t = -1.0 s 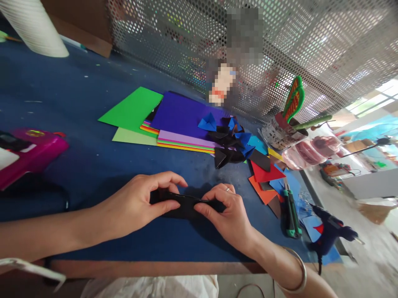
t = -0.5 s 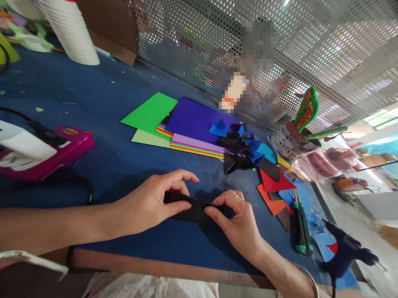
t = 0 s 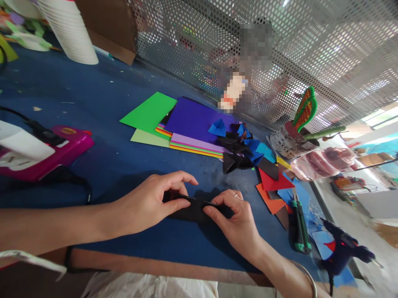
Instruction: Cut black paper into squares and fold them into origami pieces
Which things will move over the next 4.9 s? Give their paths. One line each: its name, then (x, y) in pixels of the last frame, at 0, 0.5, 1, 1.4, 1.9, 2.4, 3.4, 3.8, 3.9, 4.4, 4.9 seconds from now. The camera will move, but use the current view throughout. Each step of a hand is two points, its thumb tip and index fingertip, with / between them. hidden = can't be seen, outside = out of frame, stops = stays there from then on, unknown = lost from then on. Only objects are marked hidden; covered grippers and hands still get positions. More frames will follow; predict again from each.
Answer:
left hand: (190, 200)/(194, 188) (189, 205)/(191, 201) (185, 205)/(191, 204) (181, 204)/(191, 204) (170, 252)/(197, 241) (168, 264)/(196, 252) (181, 253)/(186, 246) (183, 252)/(184, 249) (183, 252)/(182, 250) (176, 257)/(179, 250) (174, 253)/(182, 250)
right hand: (204, 203)/(209, 211) (202, 208)/(208, 214) (201, 208)/(207, 212) (200, 208)/(206, 211) (200, 208)/(205, 211) (204, 204)/(205, 212) (204, 204)/(207, 206) (199, 213)/(203, 220) (197, 220)/(201, 224) (197, 231)/(204, 229) (202, 231)/(209, 232)

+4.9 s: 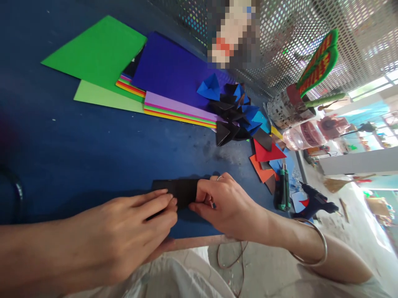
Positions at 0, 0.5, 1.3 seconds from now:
left hand: (163, 237)/(172, 227) (168, 239)/(177, 222) (171, 234)/(175, 220)
right hand: (194, 206)/(201, 207) (206, 203)/(214, 206) (194, 196)/(199, 199)

